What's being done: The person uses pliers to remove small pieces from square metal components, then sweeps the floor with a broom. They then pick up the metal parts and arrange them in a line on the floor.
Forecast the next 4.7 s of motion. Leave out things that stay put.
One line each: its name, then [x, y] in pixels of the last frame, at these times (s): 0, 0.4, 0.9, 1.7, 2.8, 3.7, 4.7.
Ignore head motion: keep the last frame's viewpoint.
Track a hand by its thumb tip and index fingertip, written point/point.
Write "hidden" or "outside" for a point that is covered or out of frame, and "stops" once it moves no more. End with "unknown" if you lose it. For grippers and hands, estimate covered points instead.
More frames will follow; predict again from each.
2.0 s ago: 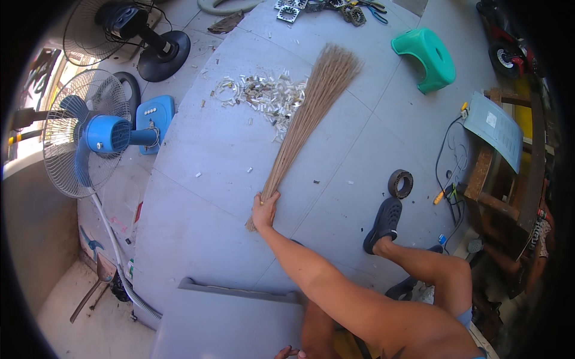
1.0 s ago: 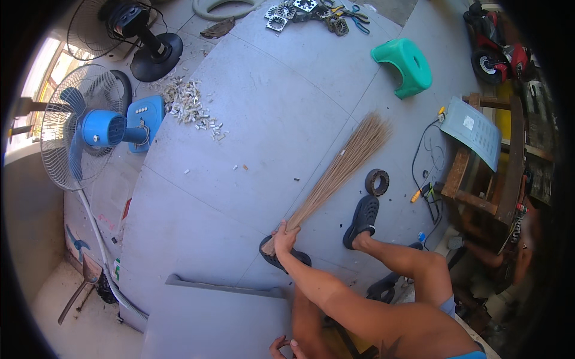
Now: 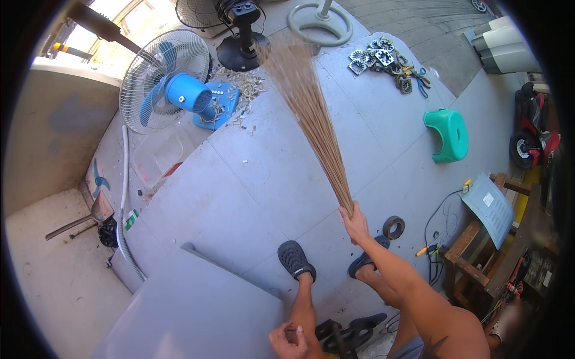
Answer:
straw stick broom: [312, 117] [271, 188] [281, 116] [352, 168] [324, 169] [303, 123] [255, 155]
blue desk fan: [186, 92] [186, 92] [186, 92] [186, 92] [186, 92] [183, 89] [159, 84]
left hand: [299, 327]/[290, 324] [296, 330]/[286, 327] [314, 326]/[305, 322] [309, 322]/[302, 318] [287, 351]/[269, 320] [147, 107]/[174, 116] [113, 117]/[144, 111]
right hand: [338, 208]/[346, 205] [342, 208]/[350, 201] [345, 175]/[347, 149] [327, 232]/[348, 213] [422, 327]/[404, 234] [344, 68]/[341, 80] [253, 67]/[261, 95]

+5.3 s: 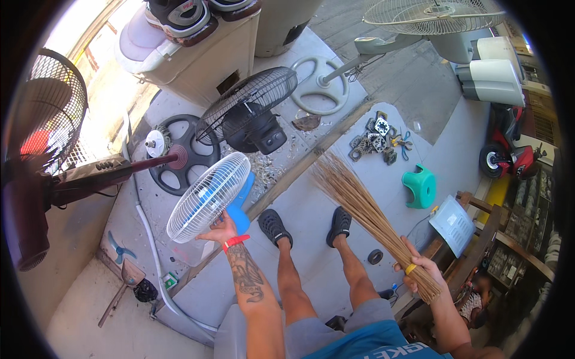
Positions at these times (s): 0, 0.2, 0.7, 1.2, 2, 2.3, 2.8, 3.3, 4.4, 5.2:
straw stick broom: [373, 220] [386, 183] [304, 74] [266, 71] stops
square metal stator core: hidden hidden hidden hidden hidden hidden hidden [375, 142] [354, 192] [363, 206]
square metal stator core: hidden hidden hidden hidden hidden hidden hidden hidden [359, 141] [350, 161]
left hand: [192, 237]/[208, 220] [199, 231]/[214, 216] [227, 258]/[231, 256] [312, 287]/[308, 288] [365, 302]/[360, 299] [384, 299]/[380, 297] [413, 249]/[409, 248] [375, 205]/[371, 206] [357, 191]/[345, 199] [365, 203]/[355, 210]
right hand: [415, 256]/[402, 238] [422, 199]/[405, 188] [315, 44]/[302, 55] [302, 29]/[287, 41] [430, 187]/[428, 182] [431, 185]/[428, 177] [416, 168]/[411, 162] [380, 145]/[373, 138] [362, 150]/[357, 147] [355, 166]/[344, 158]

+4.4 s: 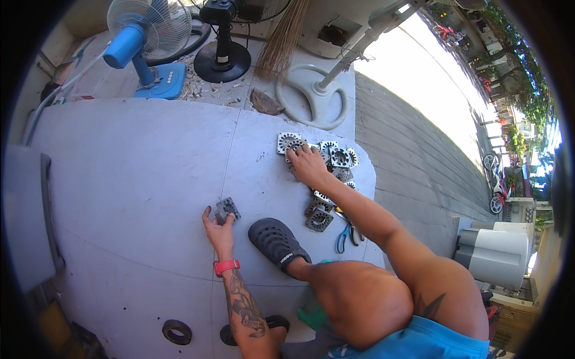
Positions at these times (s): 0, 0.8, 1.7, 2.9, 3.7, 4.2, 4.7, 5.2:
square metal stator core: [226, 211] [219, 242] [201, 250] [206, 241] [208, 233] hidden hidden hidden
square metal stator core: [296, 150] [261, 157] [204, 241] [208, 235] [211, 230] [208, 232] [209, 232] hidden
silver square stator core: hidden hidden [212, 215] [224, 203] [214, 227] [211, 227] stops
square metal stator core: hidden hidden hidden hidden [307, 156] [326, 147] [328, 151] [209, 214]
left hand: [230, 212]/[207, 206] [223, 239]/[204, 237] [204, 241]/[186, 242] [221, 240]/[192, 225] [222, 234]/[201, 220] [221, 230]/[197, 215] [227, 232]/[195, 215] [231, 227]/[193, 207]
right hand: [289, 167]/[287, 155] [260, 172]/[257, 147] [212, 223]/[209, 212] [230, 220]/[222, 193] [270, 189]/[271, 176] [327, 152]/[328, 137] [336, 163]/[323, 139] [214, 222]/[204, 204]

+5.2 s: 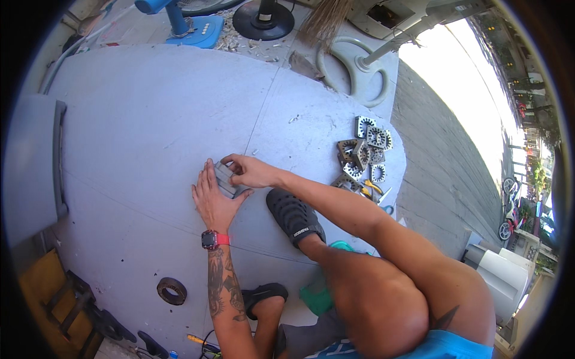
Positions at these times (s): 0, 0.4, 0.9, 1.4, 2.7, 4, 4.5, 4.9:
rusty square stator core: [347, 151] [347, 151] [343, 141] [325, 130] [234, 170] stops
square metal stator core: hidden hidden hidden [354, 166] [350, 158] [229, 150] stops
square metal stator core: hidden hidden hidden hidden [376, 138] [368, 149] [359, 176] [341, 202]
left hand: [250, 188]/[212, 161] [245, 185]/[220, 165] [246, 181]/[219, 161] [249, 182]/[216, 161] [238, 183]/[202, 160] [222, 231]/[201, 228] [229, 239]/[208, 234] [240, 238]/[219, 230]
right hand: [232, 180]/[224, 160] [356, 162]/[365, 148] [350, 160]/[343, 137] [322, 142]/[320, 117] [340, 166]/[348, 143] [378, 155]/[367, 142] [361, 191]/[349, 177] [345, 211]/[324, 211]

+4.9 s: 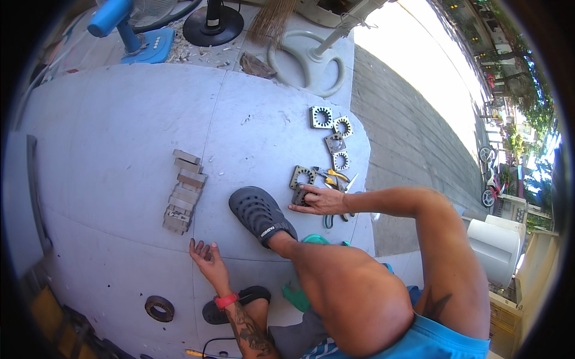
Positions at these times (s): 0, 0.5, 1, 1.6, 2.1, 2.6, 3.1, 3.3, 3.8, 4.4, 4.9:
square metal stator core: [305, 194] [306, 175] [261, 139] [196, 147] [204, 143] stops
dark square stator core: [302, 198] [302, 178] [256, 145] [196, 153] [201, 149] stops
dark square stator core: [302, 177] [298, 182] [254, 151] [195, 159] stops
square metal stator core: [335, 143] [335, 143] [335, 143] [335, 143] [333, 145] [339, 150] [348, 136] [343, 127] [323, 115] [242, 208] [172, 256]
square metal stator core: [321, 117] [321, 117] [321, 117] [321, 117] [321, 117] [321, 117] [321, 117] [321, 117] [317, 116] [231, 204] [197, 222]
left hand: [212, 244]/[191, 240] [213, 247]/[194, 245] [213, 216]/[171, 213] [213, 161]/[176, 145] [211, 156]/[180, 142] [192, 232]/[164, 231] [197, 244]/[171, 242] [204, 246]/[177, 244] [195, 254]/[172, 253] [252, 236]/[211, 223] [189, 258]/[166, 248]
right hand: [312, 202]/[290, 206] [316, 186]/[293, 185] [251, 155]/[251, 122] [182, 136]/[192, 136] [338, 148]/[332, 141] [345, 159]/[332, 145] [348, 150]/[342, 130] [346, 138]/[338, 116] [332, 126]/[324, 100] [251, 216]/[232, 176] [178, 272]/[164, 239]

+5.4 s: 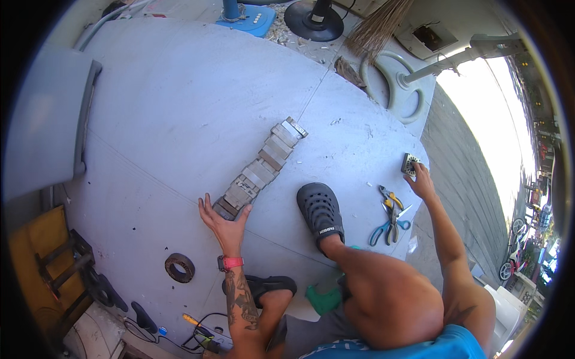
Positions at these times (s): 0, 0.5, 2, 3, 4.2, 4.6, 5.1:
square metal stator core: [235, 197] [235, 197] [236, 194] [236, 194] [234, 189] [228, 185] [205, 191]
square metal stator core: [278, 148] [278, 148] [280, 155] [280, 157] [278, 158] [275, 155] [254, 131]
dark square stator core: [283, 139] [283, 139] [286, 148] [285, 150] [282, 150] [279, 148] [277, 128]
square metal stator core: [222, 211] [221, 208] [210, 201] hidden hidden hidden [213, 212]
square metal stator core: [227, 206] [227, 201] [225, 198] [223, 199] hidden hidden [213, 205]
pale square stator core: [411, 165] [364, 123] [293, 126] hidden hidden hidden [302, 124]
left hand: [239, 204]/[209, 197] [236, 198]/[214, 197] [232, 196]/[207, 188] [251, 205]/[222, 181] [245, 199]/[224, 171] [240, 196]/[217, 169] [194, 193]/[204, 189]
right hand: [407, 175]/[413, 163] [365, 120]/[363, 109] [282, 143]/[293, 124] [291, 172]/[269, 142] [288, 171]/[264, 143] [286, 168]/[265, 139] [270, 122]/[285, 117]

